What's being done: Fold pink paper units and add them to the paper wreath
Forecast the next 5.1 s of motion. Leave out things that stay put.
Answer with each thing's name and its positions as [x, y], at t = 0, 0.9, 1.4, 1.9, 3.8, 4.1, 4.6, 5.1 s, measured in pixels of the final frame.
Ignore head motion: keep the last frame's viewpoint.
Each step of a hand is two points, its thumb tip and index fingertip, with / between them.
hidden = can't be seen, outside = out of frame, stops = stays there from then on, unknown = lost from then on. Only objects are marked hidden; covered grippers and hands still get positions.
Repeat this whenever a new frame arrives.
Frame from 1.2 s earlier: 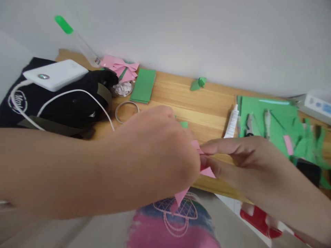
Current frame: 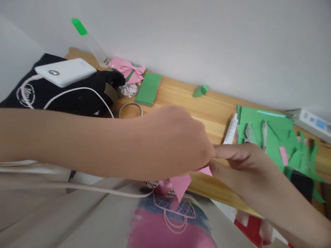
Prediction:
pink and green paper wreath: [176, 169] [173, 167] [174, 167] [173, 169] [175, 167] [172, 165] [170, 164] [167, 160]
left hand: [174, 148]/[172, 158] [184, 148]/[184, 151] [180, 148]/[174, 154] [185, 151]/[175, 157] [182, 155]/[173, 155] [181, 148]/[177, 152] [175, 140]/[184, 154] [184, 142]/[172, 146]
right hand: [198, 159]/[182, 162] [199, 161]/[183, 162] [197, 161]/[185, 162] [201, 158]/[185, 167] [200, 157]/[186, 164] [201, 163]/[186, 163] [195, 158]/[190, 164] [197, 156]/[196, 161]

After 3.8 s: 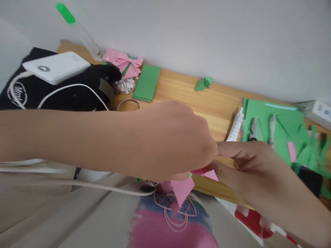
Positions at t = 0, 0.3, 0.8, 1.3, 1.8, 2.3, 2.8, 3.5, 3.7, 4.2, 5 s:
pink and green paper wreath: [175, 169] [171, 166] [169, 165] [166, 160] [166, 153] [165, 145] [166, 146] [160, 146] [162, 144] [164, 145] [164, 140]
left hand: [182, 155]/[173, 157] [181, 148]/[176, 153] [175, 139]/[185, 154] [184, 141]/[172, 146] [187, 145]/[170, 157] [190, 174]/[174, 173] [187, 189]/[180, 180] [150, 77]/[151, 85] [128, 73]/[129, 79] [121, 78]/[126, 81] [126, 75]/[126, 80]
right hand: [202, 158]/[187, 166] [203, 164]/[186, 164] [197, 159]/[192, 164] [198, 156]/[198, 161] [195, 152]/[197, 168] [194, 148]/[195, 160] [192, 150]/[197, 166] [187, 152]/[193, 164] [189, 142]/[192, 153] [190, 141]/[198, 153] [198, 151]/[190, 141]

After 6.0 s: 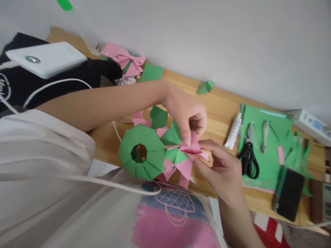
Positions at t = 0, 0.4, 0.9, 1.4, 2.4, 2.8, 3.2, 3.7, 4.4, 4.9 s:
pink and green paper wreath: [159, 148] [159, 149] [159, 152] [158, 152] [167, 152] [207, 150] [232, 119] [213, 136] [213, 129] [216, 132]
left hand: [188, 145]/[190, 145] [195, 148]/[192, 146] [195, 151]/[192, 148] [194, 153]/[191, 150] [197, 145]/[198, 149] [224, 136]/[235, 136] [228, 135]/[217, 139] [205, 153]/[214, 151] [212, 149]/[226, 142] [222, 156]/[237, 160]
right hand: [190, 156]/[189, 149] [188, 155]/[188, 150] [189, 156]/[189, 155] [190, 156]/[187, 155] [197, 148]/[196, 157] [304, 128]/[245, 134] [292, 146]/[262, 136] [224, 164]/[231, 155] [218, 155]/[218, 152] [221, 157]/[219, 159]

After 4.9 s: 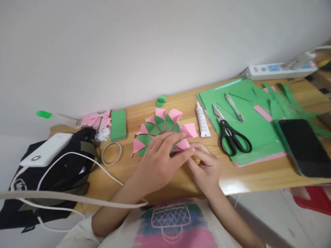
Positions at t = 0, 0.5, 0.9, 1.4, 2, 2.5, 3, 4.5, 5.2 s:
pink and green paper wreath: [164, 136] [164, 136] [162, 134] [158, 139] [154, 140] [159, 137] [161, 134] stops
left hand: [178, 153]/[192, 150] [179, 153]/[186, 147] [176, 151]/[179, 143] [158, 157]/[163, 153] [157, 158]/[160, 159] [160, 153]/[158, 153] [162, 151]/[163, 154] [116, 161]/[121, 162] [122, 130]/[121, 132]
right hand: [185, 153]/[181, 156] [194, 153]/[186, 157] [190, 149]/[187, 156] [186, 151]/[182, 151] [167, 153]/[176, 159] [173, 148]/[178, 152] [168, 149]/[173, 144] [168, 170]/[173, 176] [168, 159]/[174, 167]

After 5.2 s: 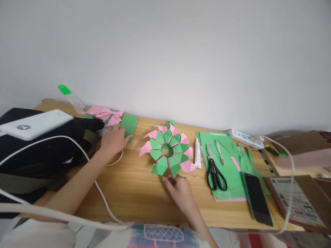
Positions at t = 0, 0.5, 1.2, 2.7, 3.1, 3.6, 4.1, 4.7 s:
pink and green paper wreath: [167, 150] [171, 149] [186, 157] [180, 135] stops
left hand: [131, 135]/[127, 135] [157, 132]/[161, 139] [178, 130]/[178, 125] [129, 129]/[127, 125] [133, 132]/[130, 128] [133, 132]/[131, 128] [129, 129]/[127, 126] [126, 132]/[122, 129]
right hand: [164, 177]/[166, 186] [177, 166]/[181, 154] [207, 169]/[200, 168] [189, 150]/[183, 151] [129, 168]/[131, 167] [131, 168]/[131, 164] [132, 166]/[132, 166] [129, 150]/[130, 148]

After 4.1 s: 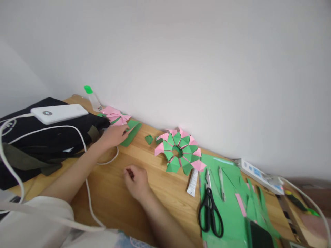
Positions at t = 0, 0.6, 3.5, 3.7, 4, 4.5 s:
green and pink paper sheet: [131, 132] [126, 131] [128, 131] [127, 131] [126, 126] [108, 127]
left hand: [130, 133]/[129, 130] [126, 135]/[124, 132] [128, 137]/[127, 132] [128, 137]/[127, 131] [118, 125]/[130, 128] [106, 119]/[131, 124]
right hand: [120, 171]/[121, 170] [124, 154]/[125, 152] unknown

